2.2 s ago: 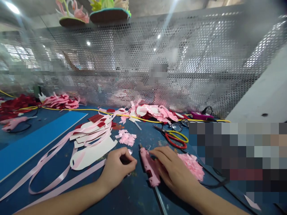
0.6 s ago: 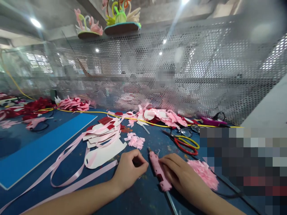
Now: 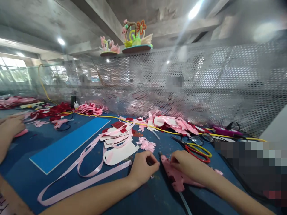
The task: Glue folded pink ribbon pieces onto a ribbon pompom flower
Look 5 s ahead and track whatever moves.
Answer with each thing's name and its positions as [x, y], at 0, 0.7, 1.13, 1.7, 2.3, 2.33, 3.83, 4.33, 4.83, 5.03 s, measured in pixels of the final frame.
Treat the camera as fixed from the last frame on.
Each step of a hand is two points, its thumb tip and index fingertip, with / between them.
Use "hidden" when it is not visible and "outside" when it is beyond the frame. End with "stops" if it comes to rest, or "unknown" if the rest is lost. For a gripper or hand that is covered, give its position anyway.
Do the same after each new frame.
pink hot glue gun: [174, 174] [174, 174] [174, 174] [174, 174] [174, 174] [174, 174] [213, 122] [237, 123] [227, 129] [218, 133]
left hand: [157, 163]/[157, 165] [157, 162]/[156, 165] [158, 163]/[156, 166] [159, 163]/[157, 165] [158, 160]/[159, 160] [158, 159]/[159, 160] [145, 137]/[150, 139] [139, 113]/[137, 111] [151, 118]/[148, 124] [176, 127]/[175, 132]
right hand: [173, 161]/[174, 167] [167, 162]/[174, 166] [169, 164]/[171, 162] [171, 163]/[178, 168] [159, 158]/[163, 164] [159, 158]/[163, 163] [214, 131]/[211, 126] [239, 126]/[233, 118] [227, 130]/[220, 121] [213, 129]/[209, 123]

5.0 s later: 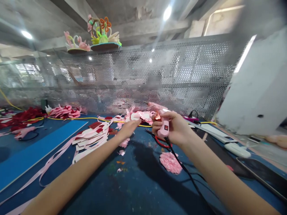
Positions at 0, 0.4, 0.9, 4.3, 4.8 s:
pink hot glue gun: [162, 119] [163, 120] [173, 116] [139, 147] [138, 146]
small folded pink ribbon piece: hidden hidden hidden [126, 156] [128, 162]
left hand: [141, 119]/[143, 124] [150, 132]/[165, 157] [119, 136]/[125, 157] [126, 153]/[124, 154] [123, 151]/[123, 152]
right hand: [160, 116]/[159, 112] [157, 115]/[160, 113] [169, 113]/[171, 109] [130, 159]/[130, 142] [130, 159]/[128, 143]

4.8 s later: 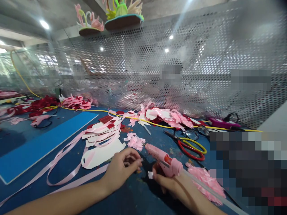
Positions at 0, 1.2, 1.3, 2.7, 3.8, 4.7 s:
pink hot glue gun: [166, 162] [169, 162] [168, 163] [162, 176] [158, 175] [159, 175]
left hand: [140, 160]/[140, 161] [152, 176]/[147, 171] [153, 175]/[146, 171] [149, 172]/[155, 168] [143, 165]/[156, 165] [121, 130]/[134, 129]
right hand: [150, 174]/[146, 149] [148, 171]/[157, 177] [148, 173]/[154, 175] [151, 194]/[144, 176] [153, 195]/[151, 184] [152, 195]/[154, 195]

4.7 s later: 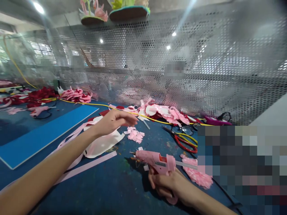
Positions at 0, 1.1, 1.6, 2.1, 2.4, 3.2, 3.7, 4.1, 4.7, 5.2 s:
left hand: [125, 122]/[137, 122] [142, 151]/[141, 154] [139, 138]/[133, 135] [148, 157]/[154, 152] [153, 166]/[157, 157] [144, 161]/[153, 159] [146, 164]/[152, 160] [143, 162]/[155, 159] [144, 162]/[155, 158] [141, 160]/[155, 157]
right hand: [152, 179]/[153, 179] [153, 179]/[153, 176] [152, 173]/[154, 169] [151, 175]/[152, 173] [151, 177]/[152, 179] [150, 180]/[148, 183] [149, 180]/[138, 165] [152, 179]/[148, 180] [150, 178]/[146, 179] [151, 178]/[142, 171]

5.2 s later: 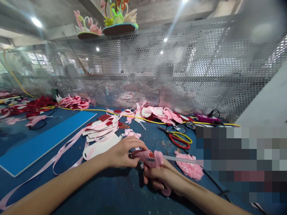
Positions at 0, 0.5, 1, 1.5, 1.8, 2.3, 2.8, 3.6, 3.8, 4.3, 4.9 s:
left hand: [136, 158]/[149, 154] [134, 159]/[148, 153] [134, 159]/[149, 152] [136, 158]/[149, 152] [136, 156]/[149, 153] [137, 158]/[149, 152] [137, 158]/[149, 153] [135, 158]/[147, 152] [137, 157]/[148, 152] [136, 156]/[147, 153] [142, 161]/[146, 155]
right hand: [146, 173]/[139, 168] [147, 176]/[145, 178] [148, 176]/[147, 182] [148, 173]/[146, 181] [149, 174]/[146, 180] [149, 173]/[147, 180] [150, 175]/[148, 181] [150, 175]/[149, 179] [149, 174]/[148, 179] [149, 175]/[146, 179] [148, 175]/[146, 177]

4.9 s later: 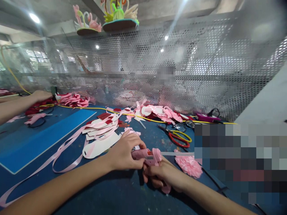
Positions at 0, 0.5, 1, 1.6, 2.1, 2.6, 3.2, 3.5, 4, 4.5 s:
pink hot glue gun: [149, 157] [150, 158] [150, 159] [161, 136] [159, 138] stops
left hand: [142, 160]/[145, 153] [139, 155]/[146, 152] [139, 158]/[146, 154] [112, 154]/[117, 153] [117, 160]/[116, 159] [111, 143]/[116, 145] [113, 146]/[109, 142] [109, 139]/[107, 141] [77, 172]/[79, 172] outside
right hand: [148, 173]/[146, 175] [148, 175]/[146, 176] [148, 176]/[146, 177] [164, 141]/[163, 140] [132, 141]/[132, 137] [133, 133]/[132, 130] [146, 160]/[145, 163] [143, 162]/[143, 165] [143, 162]/[143, 166] [142, 164]/[143, 165]

